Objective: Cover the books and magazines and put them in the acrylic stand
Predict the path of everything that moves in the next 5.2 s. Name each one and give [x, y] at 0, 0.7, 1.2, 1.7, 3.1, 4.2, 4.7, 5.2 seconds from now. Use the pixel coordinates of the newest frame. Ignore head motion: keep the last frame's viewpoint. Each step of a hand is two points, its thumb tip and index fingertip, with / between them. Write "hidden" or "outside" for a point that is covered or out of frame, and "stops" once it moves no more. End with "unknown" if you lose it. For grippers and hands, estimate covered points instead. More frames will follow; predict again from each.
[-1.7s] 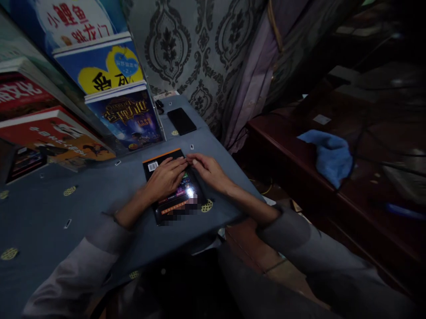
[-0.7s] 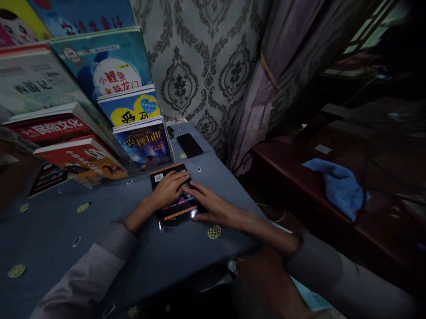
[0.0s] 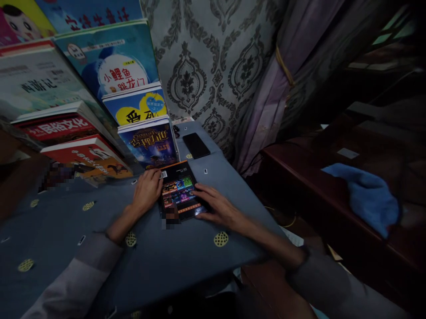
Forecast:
left hand: [164, 178]/[166, 173] [184, 175]/[187, 168] [188, 176]/[193, 169] [197, 200]/[204, 192] [153, 178]/[160, 174] [152, 233]/[164, 221] [157, 239]/[170, 227] [192, 231]/[200, 219]
right hand: [197, 215]/[190, 192] [196, 216]/[190, 194] [196, 215]/[192, 185] [195, 214]/[197, 178] [201, 214]/[192, 196] [199, 215]/[192, 199] [203, 214]/[198, 202] [213, 209]/[200, 199]

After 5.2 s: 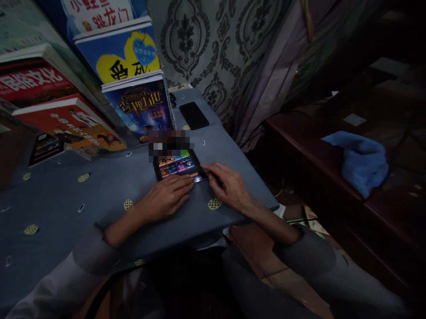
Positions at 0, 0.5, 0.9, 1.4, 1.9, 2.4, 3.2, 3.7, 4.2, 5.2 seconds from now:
black and orange animal book with lion cover: [175, 162] [170, 165] [159, 173] [159, 172] [161, 172] [167, 168] [170, 158] [168, 158] [169, 158] [171, 163]
left hand: [188, 196]/[196, 186] [189, 199]/[195, 192] [166, 203]/[171, 201] [163, 202]/[171, 197] [173, 212]/[175, 199] [155, 196]/[169, 187] [133, 160]/[143, 154] [132, 174]/[147, 168] [139, 191]/[152, 185] [150, 165]/[151, 157]
right hand: [210, 176]/[197, 167] [201, 194]/[186, 182] [164, 193]/[151, 190] [141, 172]/[138, 161] [164, 158]/[162, 148] [188, 173]/[187, 157] [187, 166]/[188, 151] [186, 166]/[187, 151] [186, 166]/[187, 151] [195, 166]/[193, 165]

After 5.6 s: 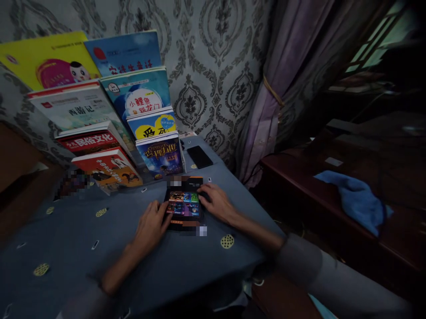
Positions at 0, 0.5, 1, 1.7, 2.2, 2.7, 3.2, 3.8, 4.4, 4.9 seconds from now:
black and orange animal book with lion cover: [184, 202] [184, 198] [185, 197] [167, 213] [168, 213] [168, 212] [168, 214] [166, 214] [166, 210] [166, 210]
left hand: [169, 212]/[169, 205] [173, 208]/[171, 204] [181, 196]/[179, 190] [189, 206]/[180, 203] [188, 203]/[181, 205] [187, 201]/[182, 206] [188, 209]/[183, 205] [173, 244]/[179, 222] [176, 238]/[180, 229] [178, 241]/[180, 230]
right hand: [200, 195]/[196, 193] [194, 189]/[188, 186] [196, 187]/[190, 184] [199, 185]/[195, 184] [198, 187]/[194, 183] [198, 187]/[194, 182] [196, 193]/[188, 189] [191, 199]/[182, 191] [190, 216]/[181, 213] [192, 234]/[183, 230]

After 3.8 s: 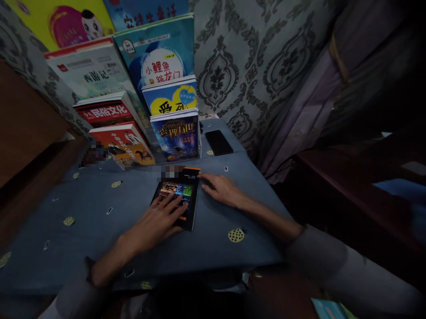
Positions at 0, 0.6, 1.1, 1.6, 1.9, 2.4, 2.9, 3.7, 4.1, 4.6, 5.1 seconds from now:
black and orange animal book with lion cover: [176, 197] [176, 193] [176, 193] [175, 195] [175, 196] [177, 187] [192, 176] [194, 207] stops
left hand: [179, 225]/[188, 206] [183, 221]/[188, 213] [184, 224]/[188, 214] [167, 187]/[166, 174] [163, 180]/[160, 173] [164, 174]/[165, 164] [163, 183]/[172, 173] [167, 217]/[180, 205] [169, 194]/[172, 186] [172, 192]/[175, 185] [172, 191]/[176, 185]
right hand: [204, 186]/[195, 177] [200, 203]/[190, 198] [200, 221]/[190, 215] [193, 211]/[190, 208] [193, 208]/[187, 203] [193, 191]/[193, 182] [206, 178]/[201, 175] [208, 200]/[197, 195] [196, 193]/[194, 180] stops

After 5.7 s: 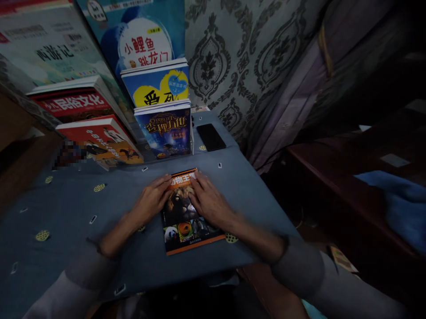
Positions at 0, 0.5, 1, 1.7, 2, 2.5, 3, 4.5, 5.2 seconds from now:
black and orange animal book with lion cover: [189, 209] [188, 211] [187, 212] [186, 212] [186, 212] [187, 211] [184, 208] [185, 213] [182, 215]
left hand: [171, 190]/[175, 182] [185, 184]/[190, 178] [193, 179]/[201, 174] [191, 179]/[201, 173] [191, 178]/[201, 172] [193, 181]/[203, 177] [199, 197]/[209, 192] [207, 263]/[220, 242] [169, 284]/[182, 259]
right hand: [189, 194]/[186, 177] [189, 193]/[186, 176] [192, 193]/[192, 167] [199, 204]/[191, 188] [195, 191]/[189, 178] [201, 195]/[191, 183] [207, 216]/[197, 200] [232, 271]/[212, 251] [226, 268]/[212, 253]

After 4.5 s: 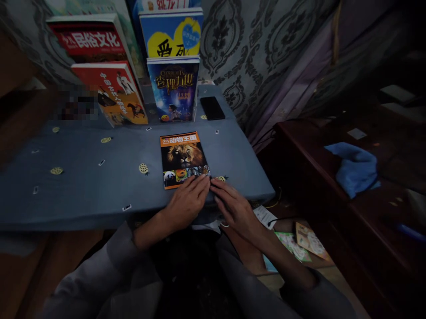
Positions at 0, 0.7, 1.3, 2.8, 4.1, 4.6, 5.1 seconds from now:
black and orange animal book with lion cover: [184, 159] [182, 160] [180, 158] [185, 162] [184, 159] [184, 156] [178, 151]
left hand: [198, 195]/[210, 183] [168, 205]/[179, 191] [167, 203]/[174, 198] [171, 165]/[172, 152] [162, 142]/[161, 135] [162, 140]/[161, 133] [157, 129]/[157, 125]
right hand: [217, 199]/[204, 185] [213, 196]/[203, 188] [167, 202]/[156, 187] [189, 152]/[186, 141] [197, 149]/[193, 138] [200, 147]/[197, 136] [195, 141]/[195, 135]

